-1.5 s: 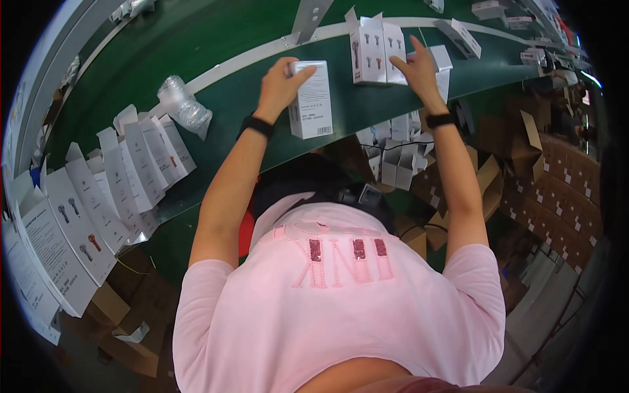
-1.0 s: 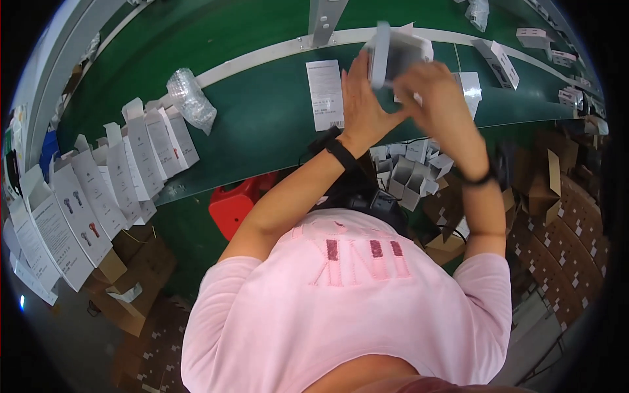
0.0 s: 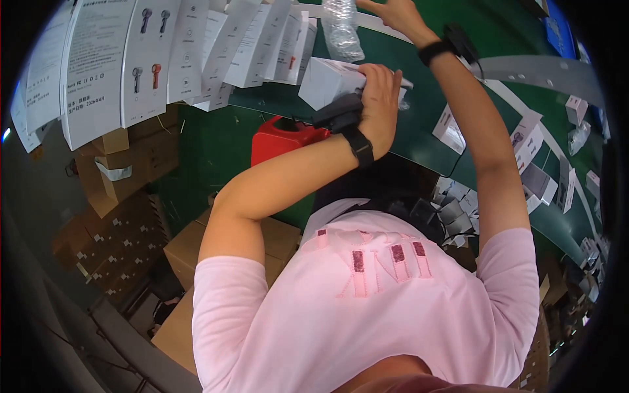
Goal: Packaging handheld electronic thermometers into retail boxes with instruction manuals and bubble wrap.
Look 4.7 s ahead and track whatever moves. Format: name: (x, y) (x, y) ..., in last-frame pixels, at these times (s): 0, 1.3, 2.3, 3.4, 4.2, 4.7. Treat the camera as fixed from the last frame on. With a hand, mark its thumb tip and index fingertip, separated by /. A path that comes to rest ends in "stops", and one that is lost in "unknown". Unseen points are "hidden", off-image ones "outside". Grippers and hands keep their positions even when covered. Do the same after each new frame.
white retail box: (334, 84) (331, 141) (399, 180) (327, 124) (398, 166) (412, 212)
bubble-wrapped handheld device: (341, 28) (445, 117) (521, 159) (348, 86) (428, 126) hidden
left hand: (383, 95)/(396, 69) (354, 90)/(379, 87) (396, 115)/(414, 145) (309, 78)/(328, 63) (397, 114)/(398, 79) (415, 208)/(435, 153)
right hand: outside (408, 145)/(499, 113) unknown

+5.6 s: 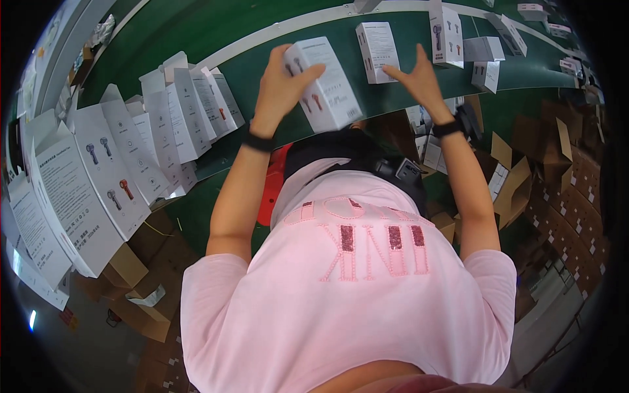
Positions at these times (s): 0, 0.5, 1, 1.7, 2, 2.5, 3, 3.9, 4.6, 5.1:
white retail box: (377, 52) (385, 58) (374, 70) (390, 80) (394, 64) (520, 54) (516, 38) (524, 39) (535, 48) (535, 48)
white retail box: (322, 85) (346, 59) (342, 66) (347, 70) (354, 67) (500, 32) (497, 31) (510, 36) (520, 42) (520, 42)
white retail box: (483, 49) (483, 49) (483, 49) (483, 49) (483, 49) (483, 49) (483, 49) (483, 49) (503, 41) (487, 24)
white retail box: (485, 76) (485, 76) (485, 76) (485, 76) (485, 76) (485, 76) (485, 76) (485, 76) (522, 92) (511, 39)
left hand: (320, 70)/(295, 49) (340, 66)/(307, 50) (345, 75)/(331, 60) (360, 98)/(335, 65) (357, 68)/(340, 60) (480, 56)/(460, 16) (506, 41)/(492, 13) (519, 39)/(512, 34) (493, 46)/(502, 27) (478, 27)/(486, 6)
right hand: (386, 64)/(414, 44) (394, 62)/(390, 55) (389, 51)/(406, 48) (333, 59)/(364, 42) (379, 50)/(400, 41) (521, 77)/(525, 57) (514, 39)/(513, 33) (525, 35)/(525, 38) (515, 96)/(523, 98) (497, 44)/(513, 46)

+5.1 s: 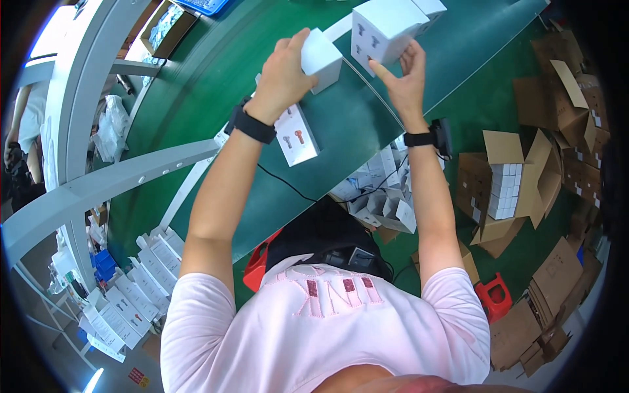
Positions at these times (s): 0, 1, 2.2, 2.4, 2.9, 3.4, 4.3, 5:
white retail box: (431, 8) (451, 18) (475, 9) stops
white retail box: (417, 18) (435, 25) (462, 16) stops
white retail box: (293, 133) (293, 133) (242, 151) stops
white retail box: (320, 59) (393, 50) (415, 40) stops
white retail box: (383, 34) (417, 35) (446, 24) stops
white retail box: (402, 6) (402, 6) (273, 119) (257, 132) stops
white retail box with device: outside outside outside outside outside (312, 77) (399, 43) (387, 38)
left hand: (313, 76)/(306, 31) (405, 51)/(374, 50) (250, 153)/(226, 151) (252, 166)/(217, 167) (290, 191)/(247, 171) (286, 184)/(232, 155) (294, 205)/(261, 176) unknown
right hand: (371, 62)/(402, 38) (452, 6)/(454, 13) (233, 89)/(244, 69) (230, 73)/(247, 34) (297, 15)/outside (307, 127)/(340, 86) (375, 62)/(414, 61) outside

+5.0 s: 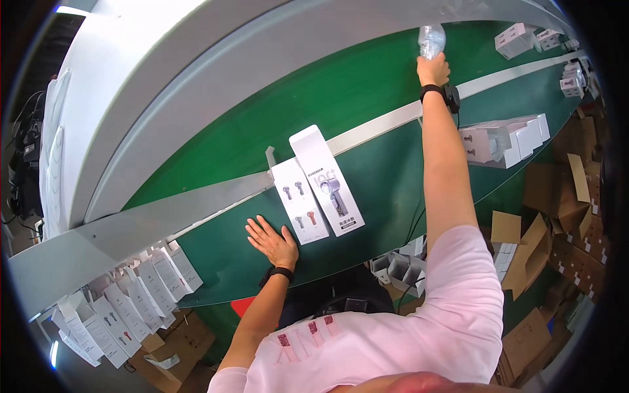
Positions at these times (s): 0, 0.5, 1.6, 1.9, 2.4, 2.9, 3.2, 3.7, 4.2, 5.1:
white retail box: (299, 200) (299, 200) (299, 200) (299, 200) (299, 200) hidden hidden hidden (306, 184) (197, 254)
bubble-wrapped handheld device: (431, 41) (385, 82) (377, 142) (320, 268) (249, 325) (192, 330) (179, 330) (234, 285) (384, 246) (347, 246)
right hand: (418, 58)/(439, 55) (375, 122)/(395, 99) (385, 104)/(389, 105) (337, 227)/(345, 214) (330, 335)/(331, 320) (214, 364)/(188, 369) (189, 365)/(166, 366) (209, 377)/(179, 325) (414, 218)/(407, 197) (366, 212)/(359, 203)

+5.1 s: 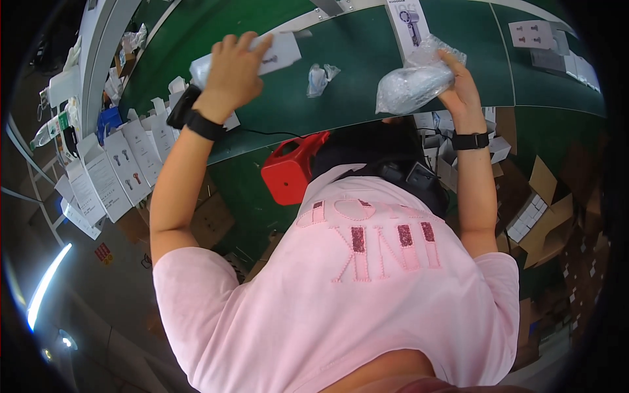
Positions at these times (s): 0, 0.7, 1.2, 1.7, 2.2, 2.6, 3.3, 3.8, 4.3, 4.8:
white retail box: (251, 59) (249, 157) (200, 179) (190, 156) (184, 159) (211, 169) (196, 165) (211, 174) (276, 180) (422, 158)
bubble-wrapped handheld device: (418, 81) (379, 2) (188, 148) (214, 127) (212, 123) hidden hidden hidden hidden hidden
small plastic accessory bag: (320, 79) (320, 79) (320, 79) (320, 79) (155, 134) (202, 145) (209, 128) hidden hidden hidden
left hand: (248, 76)/(269, 34) (267, 119)/(295, 97) (209, 137)/(235, 117) (190, 130)/(207, 112) (182, 122)/(212, 97) (205, 112)/(252, 107) (233, 148)/(219, 102) (265, 163)/(254, 112) (327, 171)/(337, 122) (428, 150)/(432, 105)

